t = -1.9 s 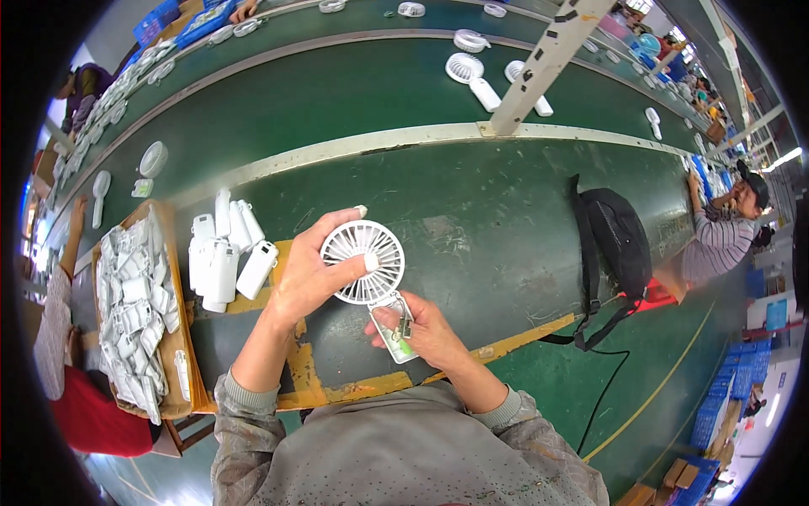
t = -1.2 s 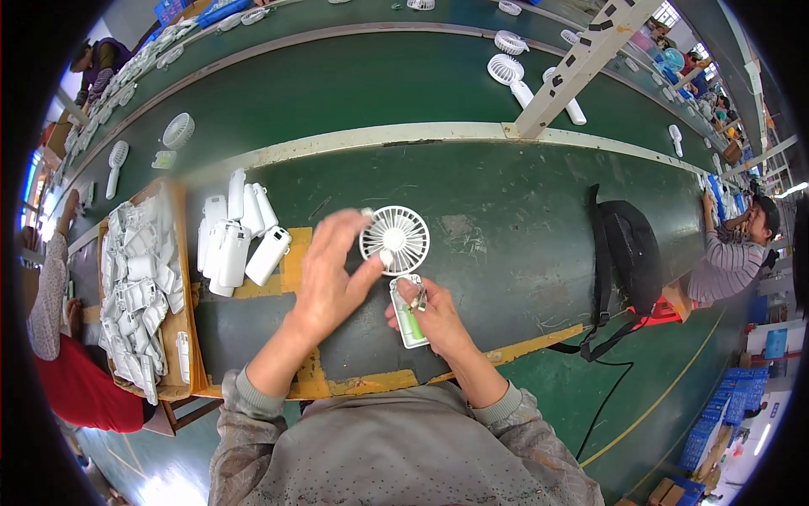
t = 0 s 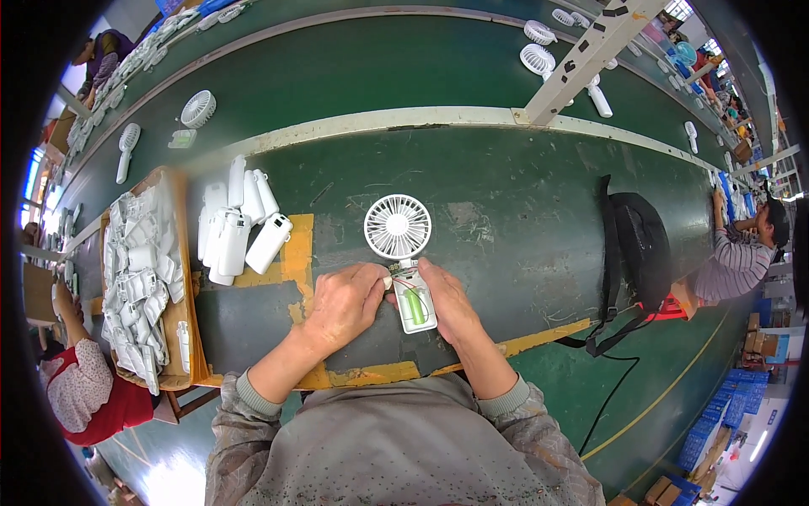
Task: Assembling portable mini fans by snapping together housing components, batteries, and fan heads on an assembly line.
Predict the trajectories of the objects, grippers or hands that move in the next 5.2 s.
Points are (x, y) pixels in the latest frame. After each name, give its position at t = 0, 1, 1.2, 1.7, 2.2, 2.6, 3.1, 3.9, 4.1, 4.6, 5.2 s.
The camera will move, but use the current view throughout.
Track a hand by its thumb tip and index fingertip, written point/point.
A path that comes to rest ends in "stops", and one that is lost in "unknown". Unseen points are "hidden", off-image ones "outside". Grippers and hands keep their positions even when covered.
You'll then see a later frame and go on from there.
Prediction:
right hand: (425, 258)/(400, 269) (419, 270)/(401, 270) (417, 272)/(400, 269) (414, 271)/(399, 269) (413, 274)/(397, 270) (402, 291)/(392, 269) (401, 292)/(391, 271) (401, 291)/(390, 273) (401, 291)/(390, 274) (398, 289)/(388, 277) (398, 296)/(390, 276)

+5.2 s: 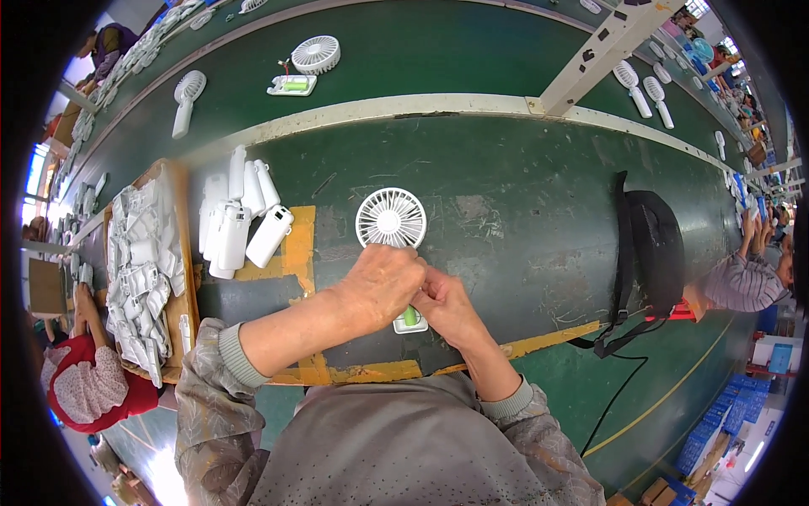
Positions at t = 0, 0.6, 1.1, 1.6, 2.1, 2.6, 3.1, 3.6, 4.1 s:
left hand: (406, 285)/(409, 278) (394, 283)/(405, 265) (396, 282)/(410, 261) (396, 286)/(412, 272) (393, 290)/(397, 267) (395, 293)/(386, 290) (397, 289)/(394, 281) (386, 308)/(386, 294) (281, 267)/(261, 241)
right hand: (403, 292)/(395, 271) (419, 274)/(402, 264) (418, 276)/(403, 266) (418, 278)/(401, 264) (409, 269)/(399, 268) stops

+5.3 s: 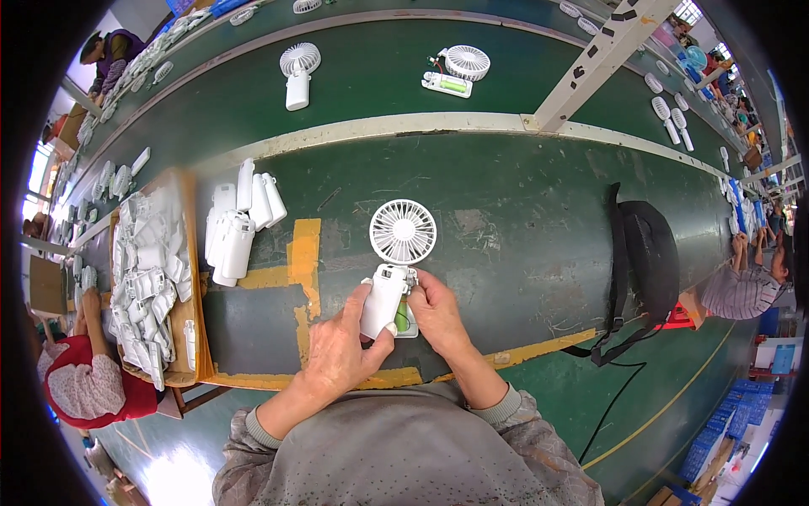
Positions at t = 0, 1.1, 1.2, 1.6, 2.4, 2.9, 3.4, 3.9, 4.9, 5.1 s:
white mini fan with battery handle: (402, 256) (392, 261) (390, 261) (386, 263) (415, 271) (412, 253) (296, 81) (302, 59) (320, 62) (320, 62)
white plastic handle cover: (384, 300) (392, 305) (391, 305) (388, 306) (392, 312) (392, 298) (293, 123) (311, 80) (327, 84) (327, 84)
white mini fan with battery handle: (125, 177) (125, 177) (125, 177) (125, 177) (125, 177) (125, 177) (125, 177) (125, 177) (181, 140) (206, 118)
left hand: (383, 333)/(362, 285) (393, 340)/(374, 294) (395, 340)/(375, 293) (399, 342)/(378, 293) (401, 333)/(383, 322) (402, 314)/(396, 308) (311, 155)/(301, 147) (336, 106)/(320, 88) (215, 133)/(212, 135) (270, 122)/(273, 121)
right hand: (410, 289)/(402, 273) (402, 308)/(393, 272) (401, 309)/(392, 272) (398, 301)/(395, 273) (413, 303)/(407, 275) (407, 282)/(405, 262) (389, 241)/(383, 232) (390, 244)/(383, 236) (395, 249)/(389, 242) (397, 243)/(390, 235)

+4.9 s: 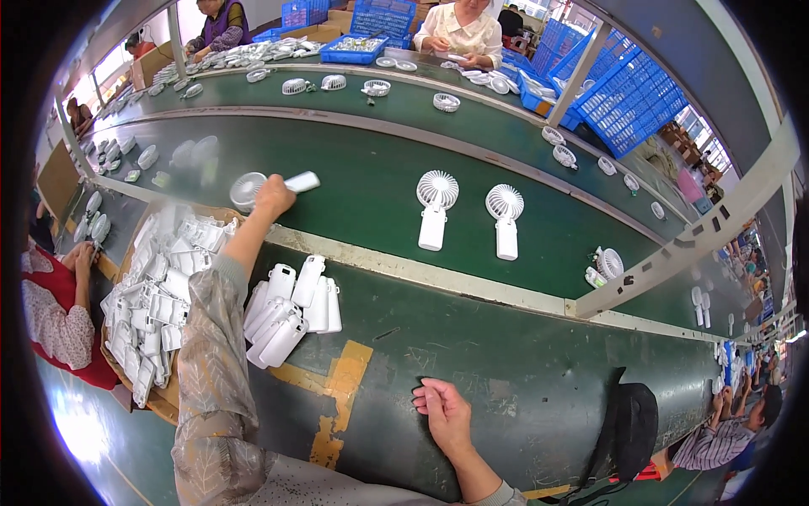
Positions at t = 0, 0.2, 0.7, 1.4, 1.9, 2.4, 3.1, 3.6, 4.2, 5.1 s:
white mini fan with battery handle: (259, 190) (317, 219) (401, 435) (366, 464) (339, 476) (409, 438) (414, 437) (427, 421) stops
left hand: (285, 192)/(281, 191) (347, 220)/(349, 218) (416, 411)/(423, 400) (408, 398)/(400, 334) (384, 401)/(378, 361) (404, 410)/(402, 383) (408, 410)/(396, 380) (405, 428)/(402, 400) (399, 435)/(405, 424) (401, 432)/(403, 427)
right hand: (427, 391)/(423, 382) (431, 387)/(426, 377) (435, 416)/(440, 394) (426, 441)/(436, 426) (451, 426)/(435, 429) (415, 433)/(402, 432) (407, 447)/(397, 440) (413, 431)/(404, 429) (422, 425)/(408, 421) (426, 428)/(409, 423)

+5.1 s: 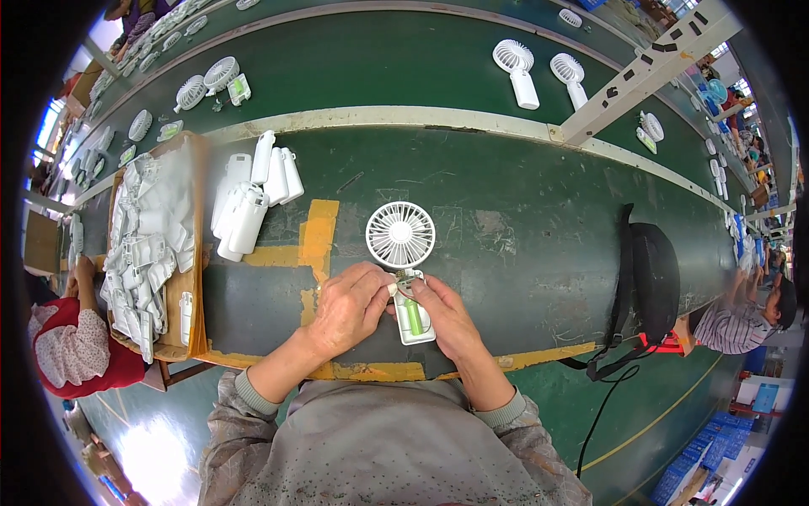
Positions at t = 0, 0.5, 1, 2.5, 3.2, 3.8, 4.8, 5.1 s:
left hand: (386, 289)/(387, 283) (384, 291)/(385, 288) (384, 290)/(383, 288) (383, 296)/(396, 277) (383, 306)/(397, 281) (393, 309)/(407, 286) (392, 294)/(397, 281) (390, 296)/(396, 285)
right hand: (416, 282)/(399, 282) (425, 274)/(400, 279) (420, 278)/(399, 281) (402, 294)/(393, 279) (401, 298)/(393, 280) (405, 298)/(399, 276) (417, 285)/(399, 279) (414, 278)/(399, 280)

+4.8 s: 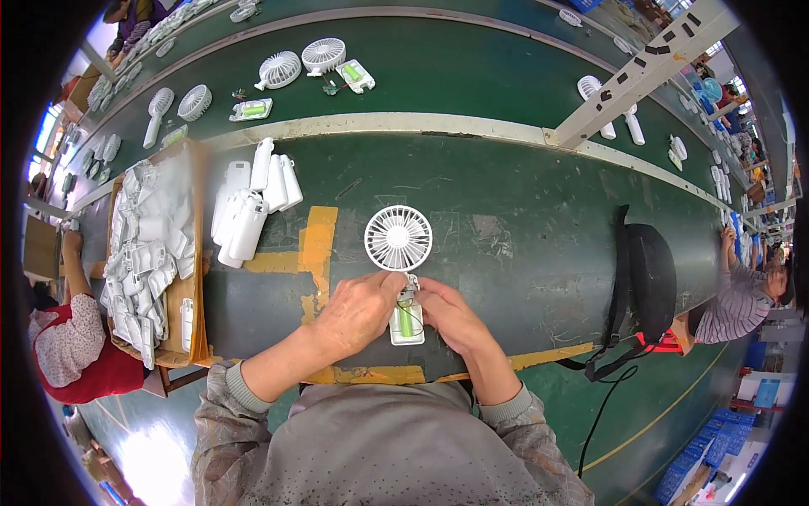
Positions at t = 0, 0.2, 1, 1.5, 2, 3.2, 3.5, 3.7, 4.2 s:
white plastic handle cover: (247, 229) (247, 229) (247, 229) (249, 227) (252, 225) (395, 306) stops
left hand: (391, 299)/(396, 286) (389, 301)/(395, 290) (389, 306)/(384, 298) (282, 220)/(269, 202) (260, 239)/(252, 228) (393, 341)/(371, 291) (392, 343)/(371, 294) (394, 344)/(372, 297) (396, 349)/(377, 298)
right hand: (416, 290)/(398, 284) (413, 283)/(398, 285) (412, 283)/(401, 280) (415, 281)/(400, 280) (414, 281)/(400, 280) (407, 304)/(396, 278) (408, 315)/(392, 277) (406, 318)/(391, 278) (399, 307)/(392, 280)

